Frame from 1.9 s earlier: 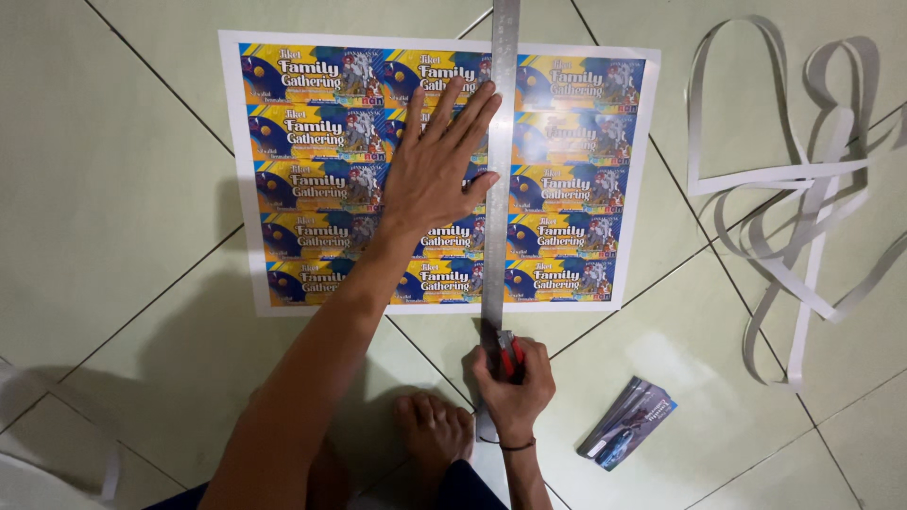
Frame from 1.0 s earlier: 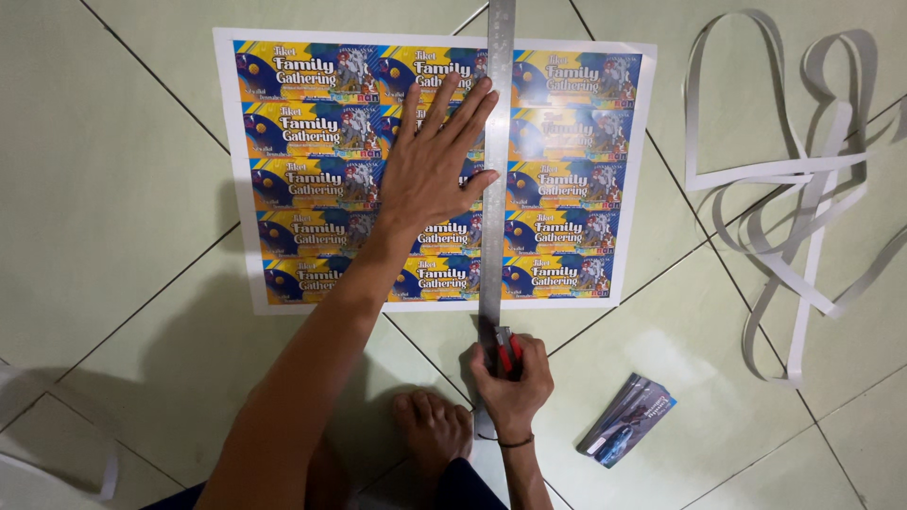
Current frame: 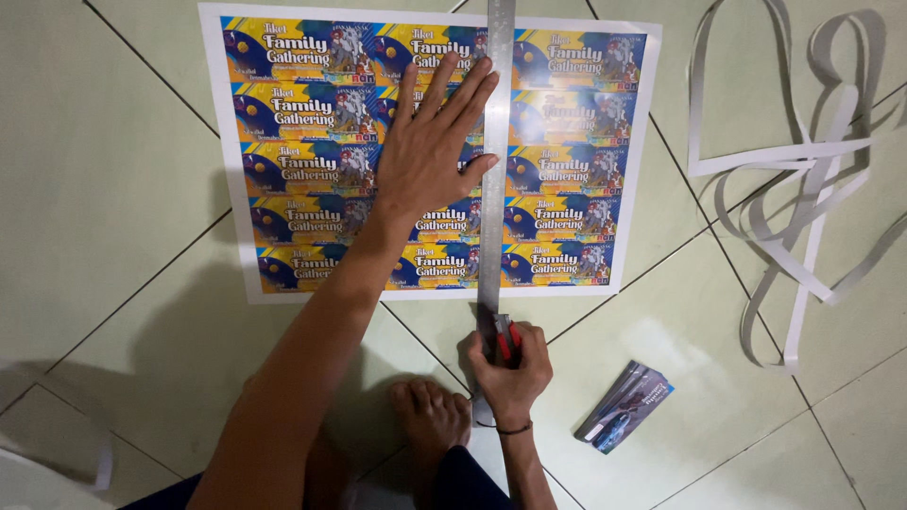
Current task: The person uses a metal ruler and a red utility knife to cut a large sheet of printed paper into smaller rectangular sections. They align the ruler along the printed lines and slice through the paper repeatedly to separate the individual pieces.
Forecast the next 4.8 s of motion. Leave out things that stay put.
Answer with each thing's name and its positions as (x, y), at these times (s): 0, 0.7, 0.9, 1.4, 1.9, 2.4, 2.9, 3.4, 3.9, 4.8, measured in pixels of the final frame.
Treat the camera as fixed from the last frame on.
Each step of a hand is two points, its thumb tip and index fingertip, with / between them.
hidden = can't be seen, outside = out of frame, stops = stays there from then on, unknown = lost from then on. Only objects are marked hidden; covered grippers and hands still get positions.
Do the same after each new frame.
long metal ruler: (493, 170) (494, 169) (496, 169) (494, 168) (497, 171) (501, 178) (503, 164) (502, 166) (504, 161) (505, 145)
red utility knife: (509, 340) (508, 339) (509, 339) (508, 338) (528, 325) (528, 312) (555, 234) (529, 69) (523, 101) (519, 195)
left hand: (503, 162)/(499, 85) (502, 163)/(499, 81) (502, 162)/(500, 82) (502, 163)/(500, 81) (504, 161)/(500, 83) (507, 166)/(506, 88) (510, 213)/(510, 79) (485, 154)/(508, 87) (480, 160)/(507, 86) (479, 217)/(511, 144)
right hand: (479, 343)/(506, 340) (480, 341)/(506, 339) (481, 342)/(508, 339) (480, 341)/(507, 341) (499, 326)/(517, 336) (502, 328)/(522, 346) (526, 267)/(536, 248) (523, 110)/(548, 55) (511, 145)/(527, 90) (510, 237)/(527, 186)

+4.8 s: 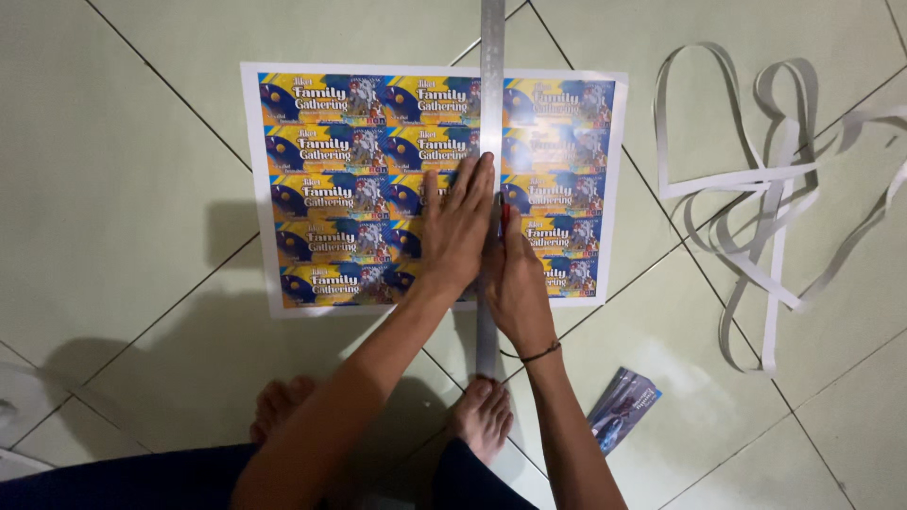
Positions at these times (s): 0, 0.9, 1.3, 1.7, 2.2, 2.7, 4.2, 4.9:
long metal ruler: (490, 177) (488, 183) (489, 181) (493, 187) (496, 245) (508, 221) (485, 225) (485, 220)
red utility knife: (505, 220) (497, 317) (497, 326) (500, 335) (501, 368) (525, 367) (503, 360) (504, 360)
large printed sheet of tickets: (437, 191) (437, 191) (437, 191) (437, 191) (454, 227) (522, 207) (545, 203) (542, 199)
left hand: (470, 241)/(496, 177) (488, 307)/(493, 216) (486, 304)/(492, 215) (492, 310)/(497, 222) (390, 247)/(351, 172) (460, 227)/(432, 160) (491, 218)/(486, 143) (491, 214)/(487, 142)
right hand: (498, 256)/(511, 212) (490, 380)/(508, 317) (487, 380)/(509, 328) (495, 396)/(511, 335) (479, 381)/(507, 378) (503, 370)/(527, 347) (477, 366)/(502, 359) (477, 366)/(500, 359)

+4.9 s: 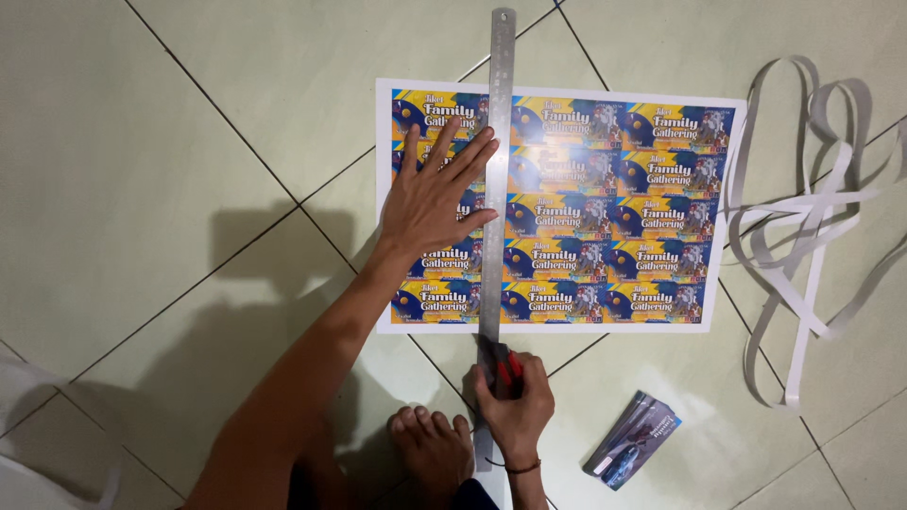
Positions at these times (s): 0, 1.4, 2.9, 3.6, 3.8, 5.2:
red utility knife: (509, 371) (507, 370) (506, 369) (505, 370) (515, 367) (544, 321)
right hand: (481, 376)/(505, 370) (478, 374)/(504, 372) (477, 373)/(503, 372) (477, 374)/(503, 370) (485, 367)/(510, 374) (523, 339)/(526, 341)

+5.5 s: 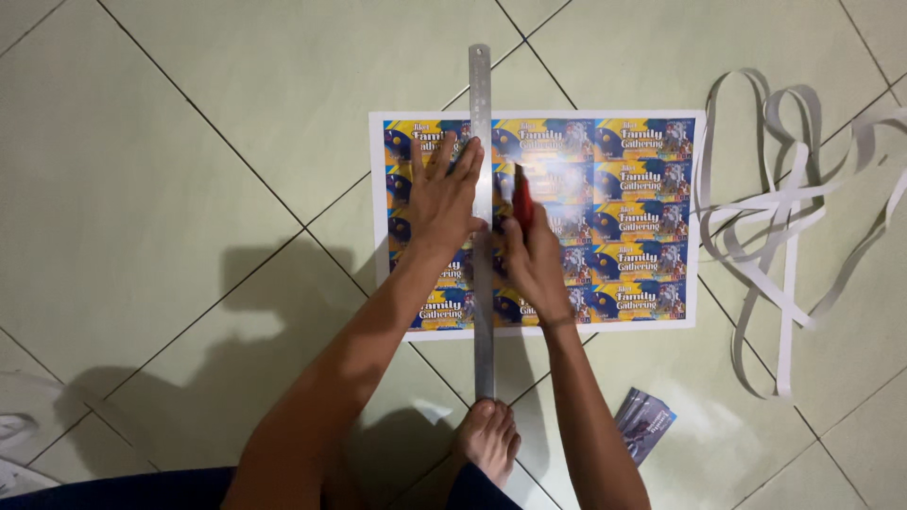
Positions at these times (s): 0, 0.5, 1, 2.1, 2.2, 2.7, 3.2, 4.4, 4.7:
red utility knife: (522, 201) (500, 146) (500, 145) (500, 228) (499, 255) (495, 284) (497, 282) (492, 350) (492, 358)
left hand: (490, 230)/(483, 158) (464, 229)/(485, 155) (468, 222)/(487, 152) (468, 246)/(486, 200) (483, 269)/(485, 201) (487, 281)/(482, 235) (469, 300)/(484, 237) (479, 336)/(480, 232) (480, 336)/(481, 231)
right hand: (511, 225)/(514, 215) (504, 167)/(498, 180) (498, 169)/(495, 189) (491, 255)/(492, 266) (492, 284)/(490, 291) (493, 315)/(493, 327) (491, 311)/(492, 322) (488, 386)/(494, 398) (483, 394)/(487, 408)

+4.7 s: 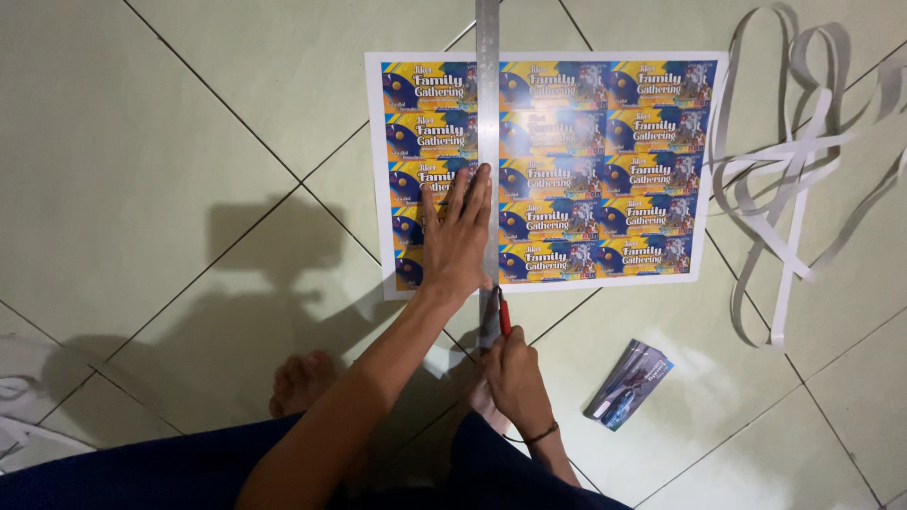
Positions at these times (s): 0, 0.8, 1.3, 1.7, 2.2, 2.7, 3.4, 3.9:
long metal ruler: (489, 167) (489, 209) (499, 225) (517, 216) (491, 229) (480, 225) stops
red utility knife: (503, 316) (512, 311) (528, 354) (531, 357) (505, 352) (490, 352) stops
large printed sheet of tickets: (546, 174) (550, 182) (577, 201) (629, 187) (645, 181) stops
left hand: (491, 295)/(493, 187) (441, 260)/(416, 161) (456, 276)/(432, 173) (476, 238)/(463, 153) (466, 198)/(464, 148) (483, 211)/(473, 149) (483, 204)/(476, 143) (482, 203)/(475, 141)
right hand: (495, 351)/(499, 364) (478, 337)/(505, 343) (513, 353)/(529, 351) (510, 362)/(534, 338) (487, 359)/(509, 336) (480, 356)/(500, 333) (467, 355)/(491, 333) (472, 356)/(493, 336)

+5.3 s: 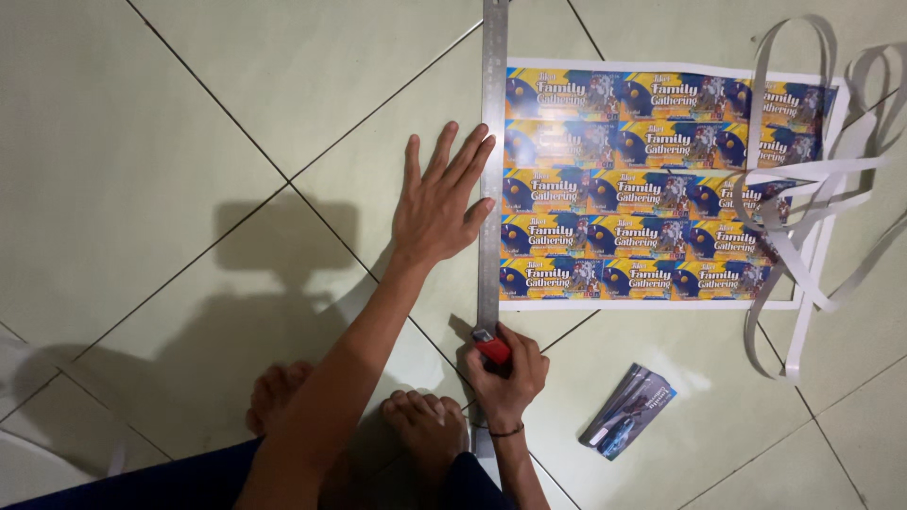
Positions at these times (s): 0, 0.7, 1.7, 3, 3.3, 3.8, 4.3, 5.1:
red utility knife: (492, 348) (487, 346) (488, 345) (513, 314) (519, 304) (539, 127) (516, 100) (508, 249)
left hand: (496, 204)/(493, 146) (487, 205)/(493, 146) (488, 207)/(493, 147) (495, 224)/(495, 149) (494, 253)/(491, 139) (496, 231)/(503, 124) (497, 232)/(496, 149) (494, 234)/(498, 145)
right hand: (479, 355)/(500, 336) (474, 355)/(494, 334) (473, 354)/(496, 333) (494, 330)/(514, 326) (506, 317)/(514, 340) (548, 145)/(517, 190) (523, 117)/(498, 160) (513, 260)/(491, 308)

